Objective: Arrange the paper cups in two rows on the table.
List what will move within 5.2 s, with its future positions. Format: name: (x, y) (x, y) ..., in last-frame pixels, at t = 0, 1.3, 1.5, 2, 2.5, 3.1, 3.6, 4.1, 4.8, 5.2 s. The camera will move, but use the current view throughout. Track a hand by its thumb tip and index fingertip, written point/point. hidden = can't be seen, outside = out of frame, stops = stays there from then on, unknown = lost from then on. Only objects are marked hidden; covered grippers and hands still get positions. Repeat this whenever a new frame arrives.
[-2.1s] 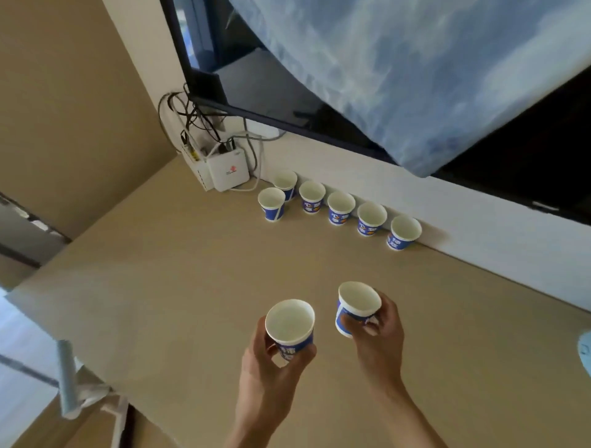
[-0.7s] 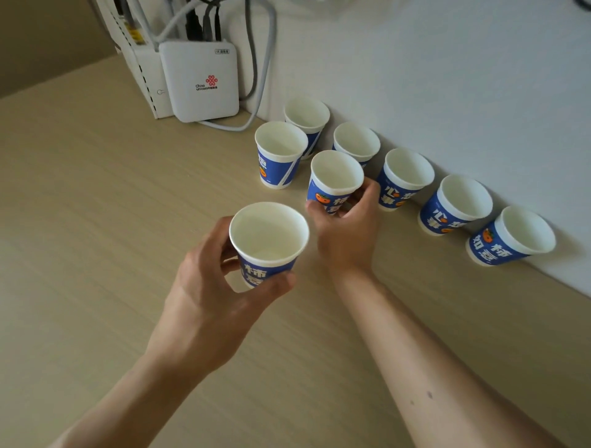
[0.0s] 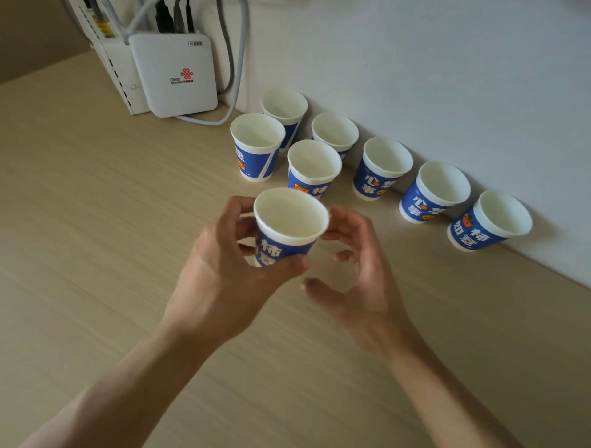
blue and white paper cup: (287, 226) (368, 199) stops
left hand: (309, 266)/(279, 212) (341, 310)/(307, 246) (338, 321)/(311, 255) outside unknown
right hand: (303, 281)/(326, 214) (345, 226)/(382, 204) (355, 254)/(396, 223) outside unknown

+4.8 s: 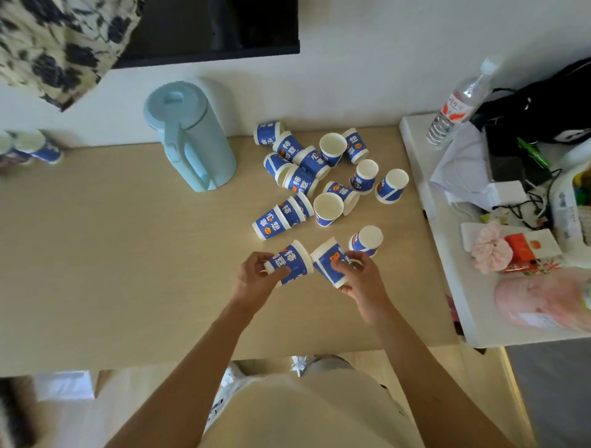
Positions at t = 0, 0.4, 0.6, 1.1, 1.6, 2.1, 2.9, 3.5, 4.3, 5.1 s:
blue and white paper cup: (333, 262) (268, 283) (205, 301) outside outside outside outside outside (4, 169) (4, 169)
blue and white paper cup: (289, 263) (222, 281) (117, 304) outside outside outside outside outside outside (18, 177)
left hand: (286, 270)/(275, 260) (220, 292)/(217, 273) (107, 322)/(123, 307) outside outside outside outside outside outside outside
right hand: (329, 260)/(339, 256) (269, 291)/(265, 262) (206, 317)/(205, 285) outside outside outside outside outside/(9, 169) outside (24, 185)/(34, 167)

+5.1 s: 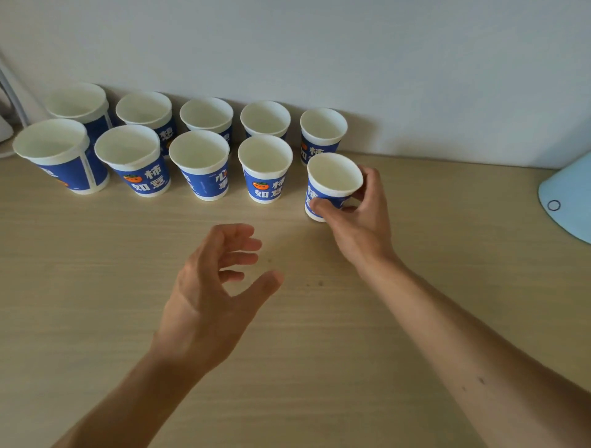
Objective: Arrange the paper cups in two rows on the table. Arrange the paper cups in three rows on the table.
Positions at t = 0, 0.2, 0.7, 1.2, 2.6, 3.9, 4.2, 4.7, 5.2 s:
blue and white paper cup: (331, 186) (327, 178) stops
left hand: (285, 278)/(258, 234) (279, 276)/(255, 238) (268, 278)/(250, 238) (234, 331)/(195, 259) unknown
right hand: (313, 201)/(340, 172) (311, 198)/(341, 168) (320, 204)/(345, 170) (373, 295)/(420, 254) unknown

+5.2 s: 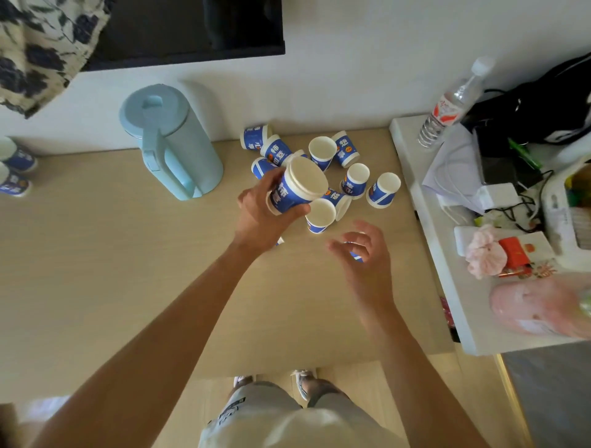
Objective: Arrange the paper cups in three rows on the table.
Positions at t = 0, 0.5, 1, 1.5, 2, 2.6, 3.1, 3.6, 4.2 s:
blue and white paper cup: (290, 192) (193, 272) outside outside outside outside outside outside outside
blue and white paper cup: (304, 180) (215, 253) outside outside outside outside outside outside outside
left hand: (309, 207)/(289, 176) (241, 280)/(206, 238) outside outside outside outside outside outside outside
right hand: (325, 240)/(348, 224) (204, 273)/(228, 222) outside/(25, 290) outside outside outside outside outside outside

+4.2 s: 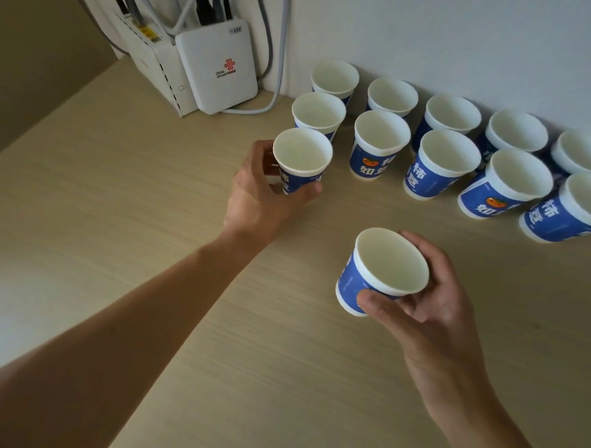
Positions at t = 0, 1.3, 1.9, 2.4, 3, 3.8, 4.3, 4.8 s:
blue and white paper cup: (380, 272) (371, 186) stops
left hand: (319, 186)/(285, 149) (294, 245)/(256, 188) unknown
right hand: (364, 302)/(395, 233) (351, 233)/(408, 193) unknown

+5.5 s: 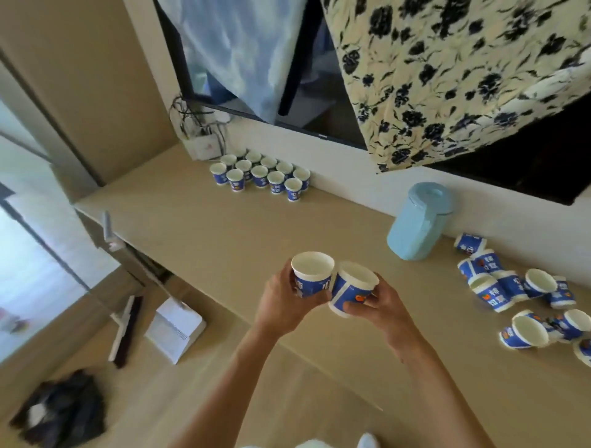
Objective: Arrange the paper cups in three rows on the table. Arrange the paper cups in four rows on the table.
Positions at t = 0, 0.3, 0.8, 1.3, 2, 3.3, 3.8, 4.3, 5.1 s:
blue and white paper cup: (312, 273) (245, 254) (224, 213) (212, 188) (212, 188) (234, 188) (257, 186) stops
blue and white paper cup: (352, 289) (297, 269) (267, 217) (249, 204) (247, 188) (247, 181) stops
left hand: (330, 295)/(314, 268) (263, 271)/(247, 246) (235, 227)/(226, 210) (222, 202)/(217, 191) (218, 203)/(218, 190) (241, 205)/(240, 190) (248, 210)/(247, 195) (239, 203)/(242, 194) (229, 200)/(227, 191)
right hand: (347, 308)/(350, 277) (286, 287)/(297, 260) (257, 224)/(268, 217) (238, 209)/(253, 205) (240, 195)/(252, 185) (240, 200)/(249, 191) (256, 195)/(269, 187) (261, 200)/(272, 189) (251, 212)/(268, 203)

